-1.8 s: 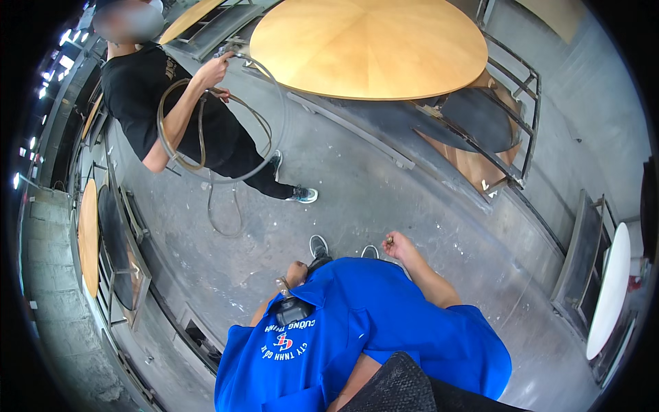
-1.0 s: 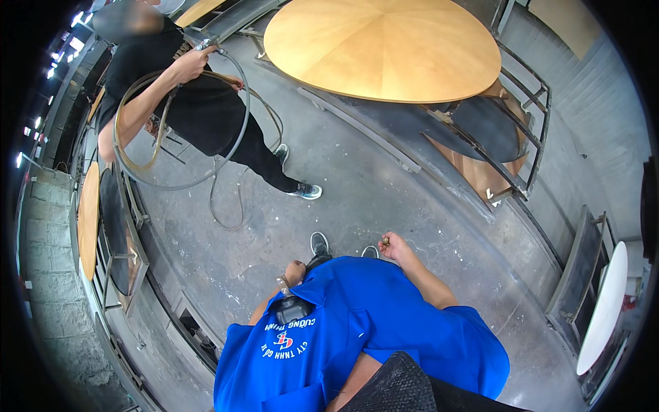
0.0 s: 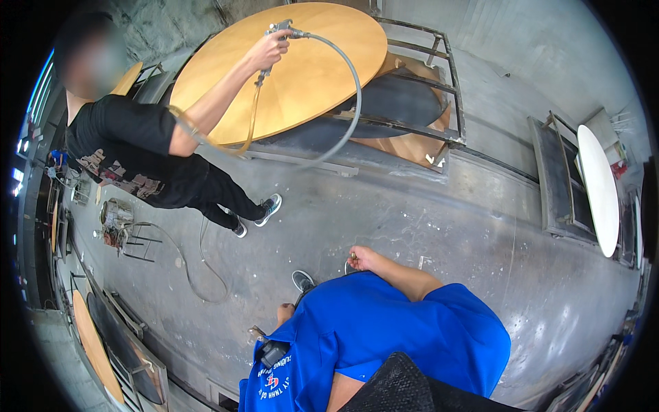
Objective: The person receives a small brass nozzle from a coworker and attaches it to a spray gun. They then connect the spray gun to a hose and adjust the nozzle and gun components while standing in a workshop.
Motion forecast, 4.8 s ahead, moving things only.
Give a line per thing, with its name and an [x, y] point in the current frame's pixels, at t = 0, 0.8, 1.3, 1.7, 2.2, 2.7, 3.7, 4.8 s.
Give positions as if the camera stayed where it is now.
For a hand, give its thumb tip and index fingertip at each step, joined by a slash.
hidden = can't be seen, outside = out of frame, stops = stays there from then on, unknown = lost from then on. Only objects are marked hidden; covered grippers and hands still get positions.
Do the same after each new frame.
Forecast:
small brass nozzle: [353, 256] [357, 251] [337, 244] [297, 248] [287, 265] [291, 260] [182, 191] [172, 200]
left hand: [293, 305]/[293, 305] [298, 302]/[298, 302] [303, 300]/[301, 303] [291, 305]/[294, 306] [298, 316]/[302, 318] [298, 315]/[298, 317] [302, 320]/[303, 322] [281, 306]/[286, 306]
right hand: [350, 251]/[350, 254] [351, 247]/[352, 249] [331, 238]/[333, 244] [291, 242]/[293, 251] [277, 261]/[282, 267] [283, 259]/[288, 262] [181, 185]/[181, 184] [168, 197]/[173, 202]

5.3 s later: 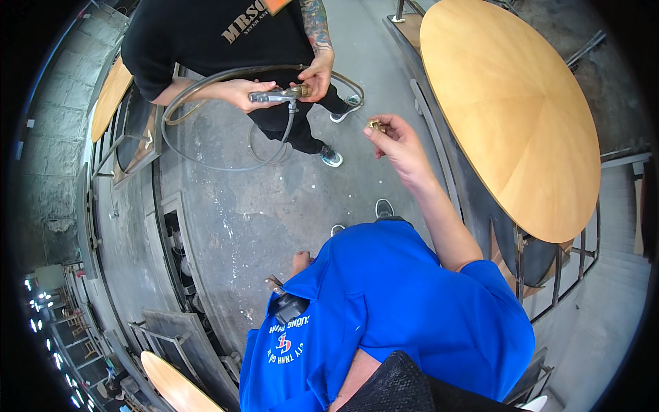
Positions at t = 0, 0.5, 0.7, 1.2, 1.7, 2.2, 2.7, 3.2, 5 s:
small brass nozzle: [376, 126] [371, 119] [370, 118] [365, 114] [363, 108] [341, 104] [335, 97] stops
small brass nozzle: [303, 91] [303, 91] [303, 91] [303, 91] [317, 96] [331, 101] [345, 107] [362, 117] [343, 141]
left hand: [308, 251]/[309, 252] [309, 248]/[310, 250] [307, 251]/[308, 253] [309, 250]/[311, 253] [308, 241]/[312, 241] [314, 206]/[322, 204] [316, 228]/[321, 224] [317, 227]/[322, 225] [315, 218]/[322, 216]
right hand: [366, 130]/[368, 121] [357, 124]/[363, 115] [354, 124]/[362, 113] [353, 121]/[362, 106] [352, 113]/[358, 100] [344, 108]/[337, 97] [353, 113]/[345, 95] [387, 108]/[356, 100] [366, 116]/[350, 133]

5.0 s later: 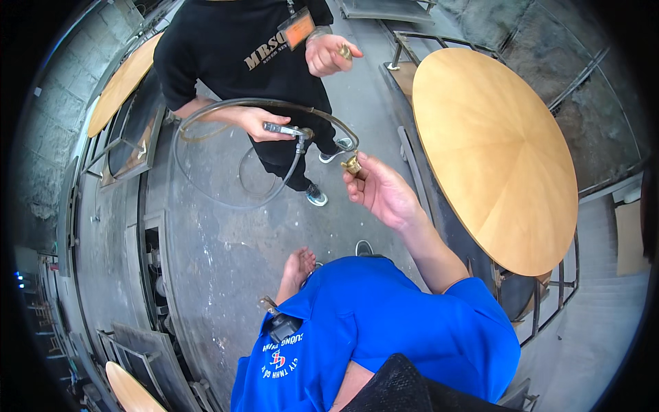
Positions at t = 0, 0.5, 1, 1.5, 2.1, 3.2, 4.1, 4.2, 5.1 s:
small brass nozzle: [352, 165] [352, 191] [351, 201] [349, 200] [347, 193] [335, 200] [320, 219] [322, 219] [330, 216]
left hand: [300, 248]/[307, 247] [348, 213]/[343, 174] [353, 212]/[350, 190] [358, 211]/[346, 177] [353, 208]/[342, 187] [328, 214]/[324, 201] [324, 224]/[318, 203] [326, 225]/[320, 204] [336, 222]/[328, 201]
right hand: [367, 149]/[352, 163] [360, 172]/[346, 189] [361, 183]/[351, 198] [362, 185]/[341, 191] [365, 183]/[349, 192] [348, 195]/[337, 201] [328, 214]/[320, 219] [330, 215]/[321, 220] [338, 211]/[331, 219]

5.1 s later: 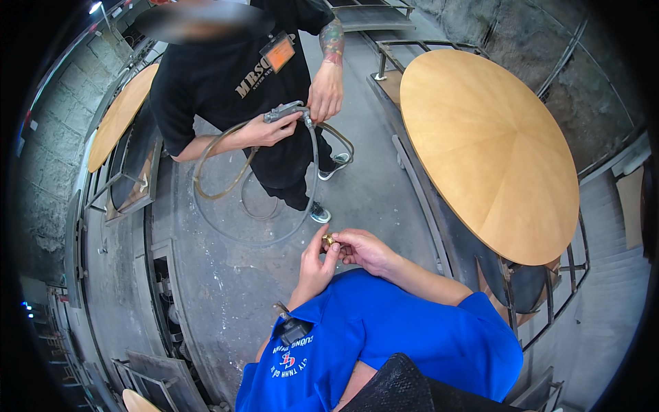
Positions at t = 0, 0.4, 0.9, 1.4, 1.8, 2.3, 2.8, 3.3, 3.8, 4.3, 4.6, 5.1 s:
small brass nozzle: [328, 240] [329, 241] [326, 245] [326, 244] [321, 240] [317, 238] [319, 239] [319, 241] [324, 247] [325, 250] stops
left hand: [336, 245]/[327, 225] [336, 245]/[328, 226] [333, 249]/[326, 230] [331, 250]/[325, 232] [326, 244]/[319, 229] [322, 243]/[316, 227] [322, 247]/[315, 229] [322, 248]/[316, 232] [326, 254]/[322, 241] [330, 258]/[325, 245] stops
right hand: [336, 234]/[330, 243] [337, 235]/[331, 241] [335, 239]/[330, 246] [333, 241]/[327, 247] [327, 237]/[321, 242] [323, 235]/[319, 242] [324, 236]/[321, 243] [325, 238]/[319, 242] [329, 241]/[324, 239] [331, 246]/[321, 242] stops

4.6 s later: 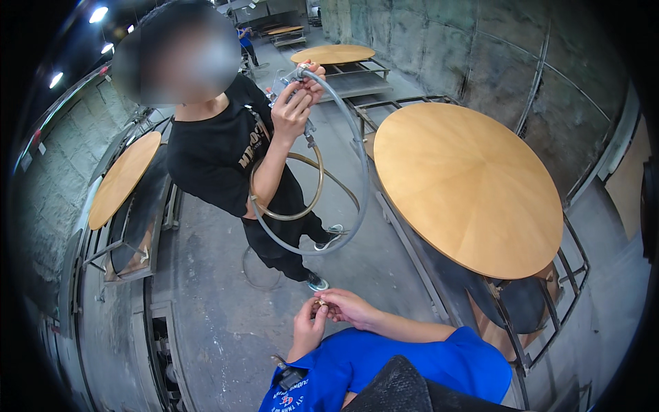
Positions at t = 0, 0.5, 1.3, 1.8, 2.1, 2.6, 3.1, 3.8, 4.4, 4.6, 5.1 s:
small brass nozzle: [321, 303] [321, 301] [215, 326] [161, 257] [164, 233] [176, 183] [186, 141] [198, 108] hidden hidden hidden
left hand: [324, 307]/[320, 297] [321, 306]/[317, 295] [210, 328]/[219, 321] [158, 257]/[164, 254] [162, 232]/[168, 232] [174, 185]/[176, 188] [175, 139]/[178, 140] [190, 108]/[192, 108] [179, 110]/[180, 111] [179, 102]/[180, 102] [180, 126]/[181, 126]
right hand: [325, 294]/[314, 295] [326, 292]/[318, 296] [210, 319]/[210, 322] [160, 252]/[160, 256] [163, 227]/[163, 231] [175, 178]/[175, 181] [175, 135]/[176, 137] [198, 105]/[199, 107] [201, 110]/[203, 112] [223, 109]/[224, 111] [211, 107]/[213, 107]

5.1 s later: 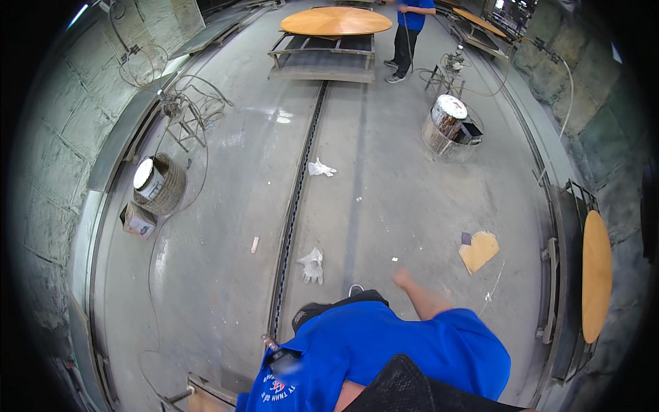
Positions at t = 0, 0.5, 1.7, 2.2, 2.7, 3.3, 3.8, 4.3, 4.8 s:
dark gray spray gun with hoses: [177, 101] [177, 101] [177, 101] [177, 101] [182, 116] [177, 103] [173, 84] [180, 47] [178, 31]
left hand: [285, 337]/[290, 343] [243, 263]/[247, 269] [195, 151]/[197, 152] [184, 118]/[191, 121] [179, 131]/[185, 131] [178, 113]/[179, 119] [167, 102]/[165, 104] [177, 59]/[174, 63] [174, 44]/[171, 47]
right hand: [390, 274]/[395, 275] [301, 161]/[304, 161] [270, 128]/[275, 130] [247, 84]/[250, 86] [254, 71]/[258, 73] [235, 64]/[237, 65] [257, 59]/[260, 60] [213, 49]/[215, 50] [191, 48]/[194, 50]

